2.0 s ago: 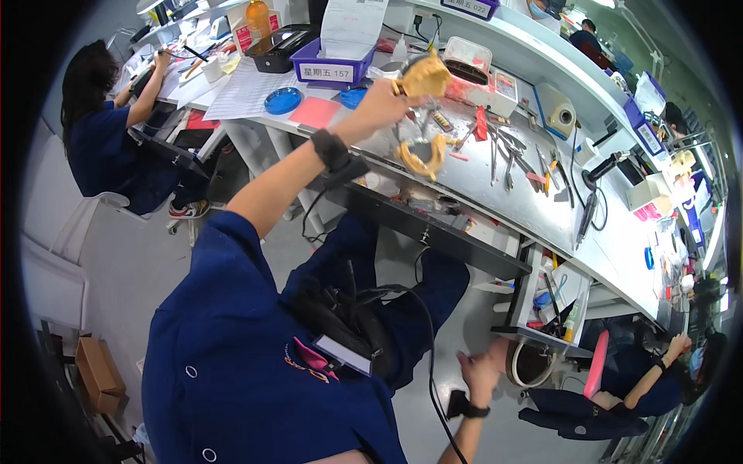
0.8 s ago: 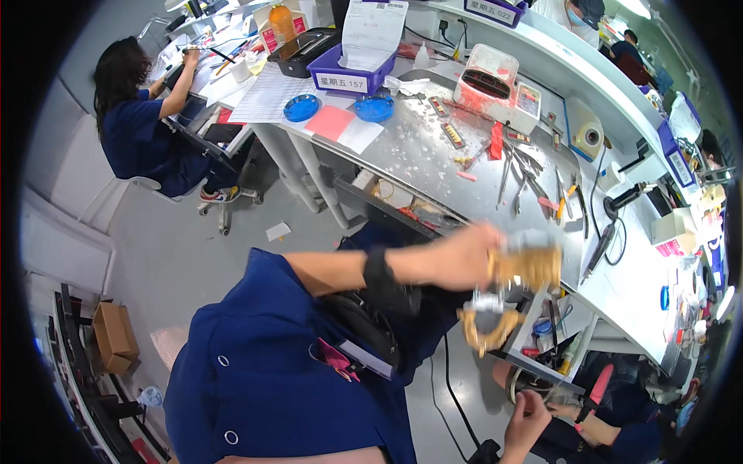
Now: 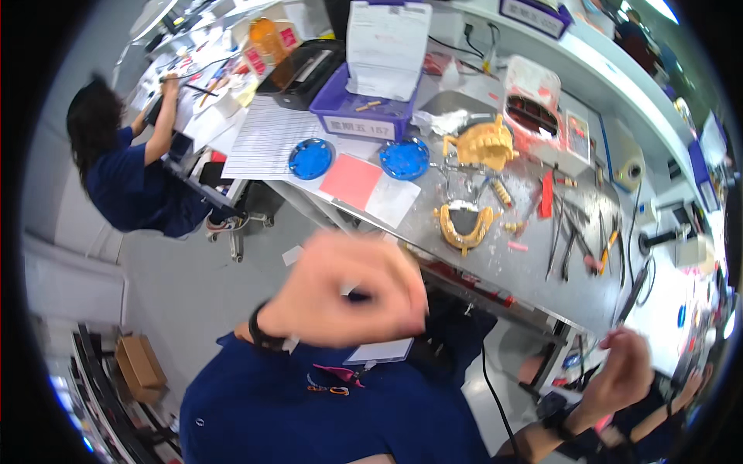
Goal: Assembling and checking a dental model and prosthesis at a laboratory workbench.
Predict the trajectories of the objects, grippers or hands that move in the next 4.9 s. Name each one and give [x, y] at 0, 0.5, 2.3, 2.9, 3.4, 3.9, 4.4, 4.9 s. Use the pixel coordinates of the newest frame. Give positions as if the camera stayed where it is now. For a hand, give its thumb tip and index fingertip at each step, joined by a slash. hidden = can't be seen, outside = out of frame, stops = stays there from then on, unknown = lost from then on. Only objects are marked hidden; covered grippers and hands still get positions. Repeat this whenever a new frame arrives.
metal articulator with yellow dental models: [474, 183] [474, 183] [474, 183] [474, 183] [476, 187] [518, 239] [526, 251] [518, 269]
metal partial denture framework: [464, 240] [464, 240] [464, 240] [464, 240] [493, 244] [529, 250] [519, 272] [508, 294]
left hand: [411, 309]/[418, 297] outside outside [429, 212]/[432, 158] [497, 226]/[509, 119] [478, 259]/[516, 181] [499, 260]/[531, 224] [500, 268]/[518, 206]
right hand: [619, 336]/[619, 329] [634, 403]/[640, 361] unknown

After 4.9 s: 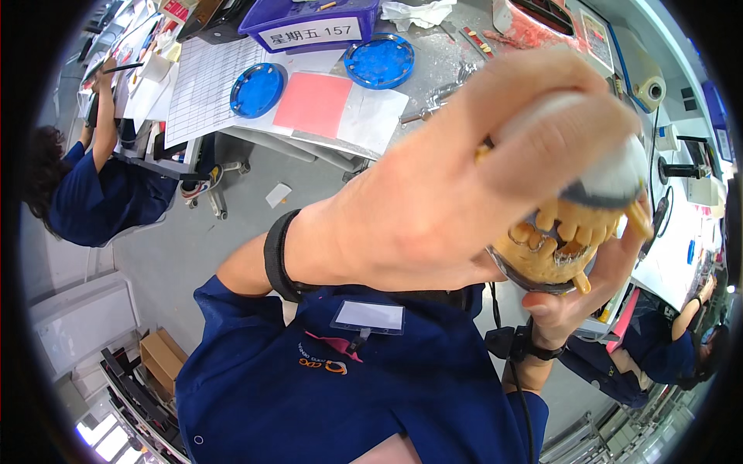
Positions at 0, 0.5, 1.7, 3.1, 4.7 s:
metal articulator with yellow dental models: [569, 215] [541, 208] [544, 207] [538, 210] [543, 200]
metal partial denture framework: [560, 253] [550, 240] [551, 244] [524, 243] [552, 227]
left hand: [557, 222]/[625, 146] [539, 264]/[585, 114] [534, 291]/[563, 105] [509, 284]/[526, 85] [528, 263]/[555, 105]
right hand: [537, 307]/[616, 169] [540, 322]/[605, 173] [479, 309]/[627, 207] [450, 296]/[623, 241] [498, 273]/[607, 192]

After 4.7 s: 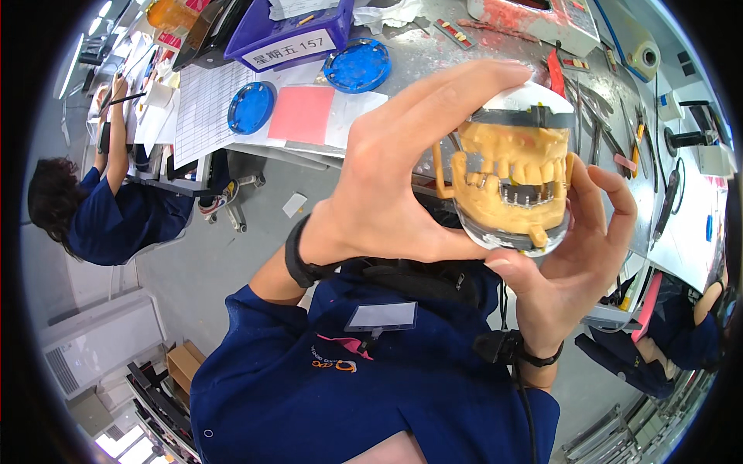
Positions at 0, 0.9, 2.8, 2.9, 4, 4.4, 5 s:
metal articulator with yellow dental models: [513, 174] [476, 84] stops
white paper tissue: hidden hidden [596, 313] [594, 313] outside outside [497, 349]
left hand: [508, 244]/[509, 73] [563, 287]/[571, 284] [614, 280]/[615, 263] [612, 282]/[618, 261] outside outside [503, 342]/[505, 327]
right hand: [475, 257]/[597, 162] [627, 299]/[626, 297] [604, 307]/[601, 308] [599, 310]/[597, 315] outside [485, 386]/[494, 372] [487, 365]/[532, 335]

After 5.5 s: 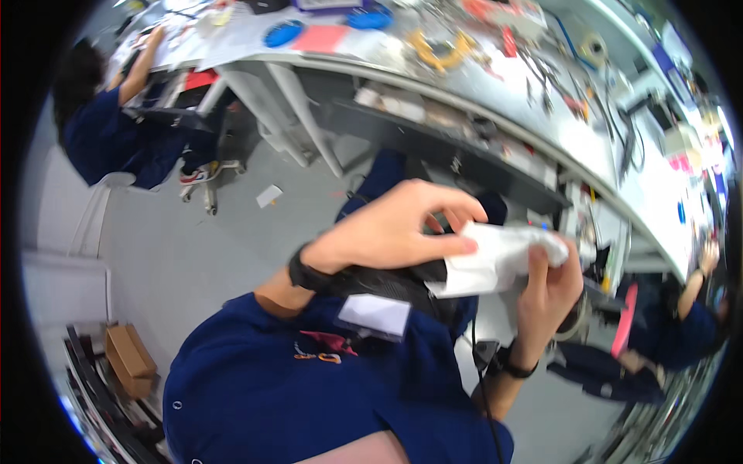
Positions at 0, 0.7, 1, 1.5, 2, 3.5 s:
white paper tissue: [493, 258] [476, 380] [477, 395] [514, 377] hidden hidden
left hand: [471, 248]/[478, 223] [412, 409]/[388, 421] [413, 430]/[427, 437] [479, 406]/[486, 405] [502, 363]/[542, 369] [535, 397]/[533, 404]
right hand: [536, 243]/[538, 241] [526, 419]/[498, 396] [506, 430]/[514, 417] [488, 427]/[518, 399] [524, 364]/[538, 348] [568, 319]/[562, 325]

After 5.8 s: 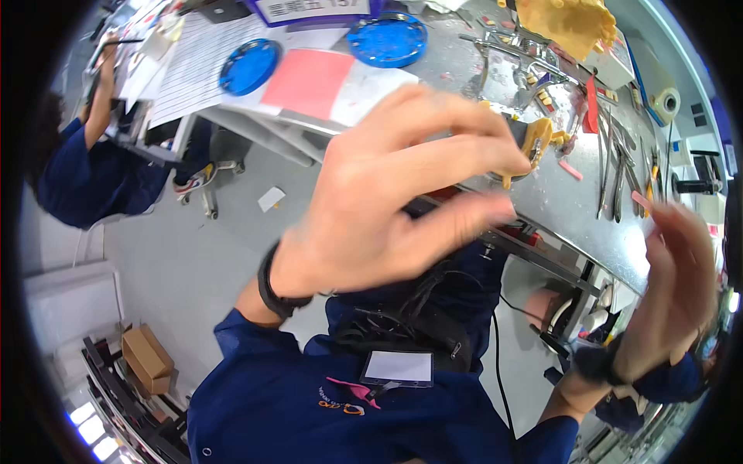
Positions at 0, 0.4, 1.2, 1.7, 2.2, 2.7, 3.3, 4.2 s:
metal articulator with yellow dental models: [534, 75] [534, 75] [534, 75] [522, 93] [527, 87] [578, 171] [587, 211] [569, 203]
metal partial denture framework: hidden hidden [564, 160] [594, 178] hidden hidden hidden hidden
left hand: [487, 220]/[523, 174] [469, 146]/[501, 140] [450, 115]/[502, 69] outside outside/[582, 4] [609, 127]/[646, 80] [563, 231]/[676, 175] [550, 198]/[669, 156]
right hand: [660, 261]/[668, 230] [548, 160]/[536, 142] [578, 187]/[568, 170] [607, 199]/[604, 165] [479, 167]/[575, 103] [576, 256]/[627, 144] [573, 313]/[621, 172] [589, 308]/[626, 172]

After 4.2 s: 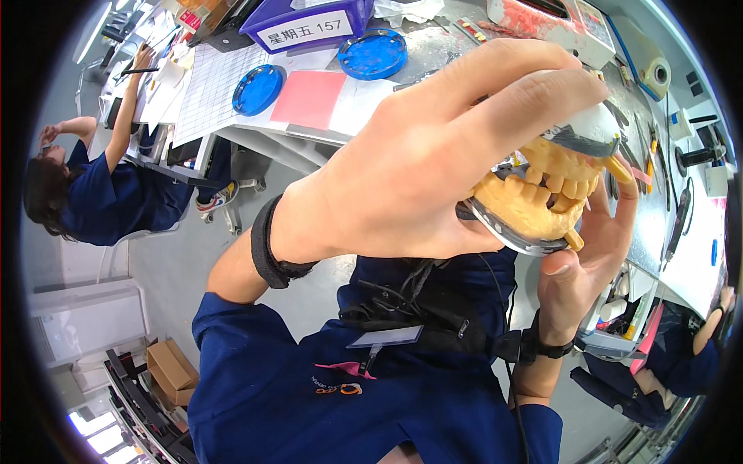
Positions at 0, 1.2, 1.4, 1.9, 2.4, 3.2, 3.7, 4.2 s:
metal articulator with yellow dental models: [548, 180] [527, 176] [524, 174] [519, 188] [518, 167] [494, 81] [499, 78] [501, 84]
left hand: [524, 175]/[606, 98] [515, 194]/[580, 84] [502, 255]/[553, 67] [506, 272]/[537, 62] [491, 270]/[552, 61] [438, 36]/outside outside [564, 40]/outside
right hand: [561, 267]/[608, 144] [538, 273]/[615, 159] [504, 279]/[626, 169] [441, 296]/[656, 231] [488, 262]/[640, 179] [508, 49]/outside [505, 48]/outside [478, 177]/[550, 104]

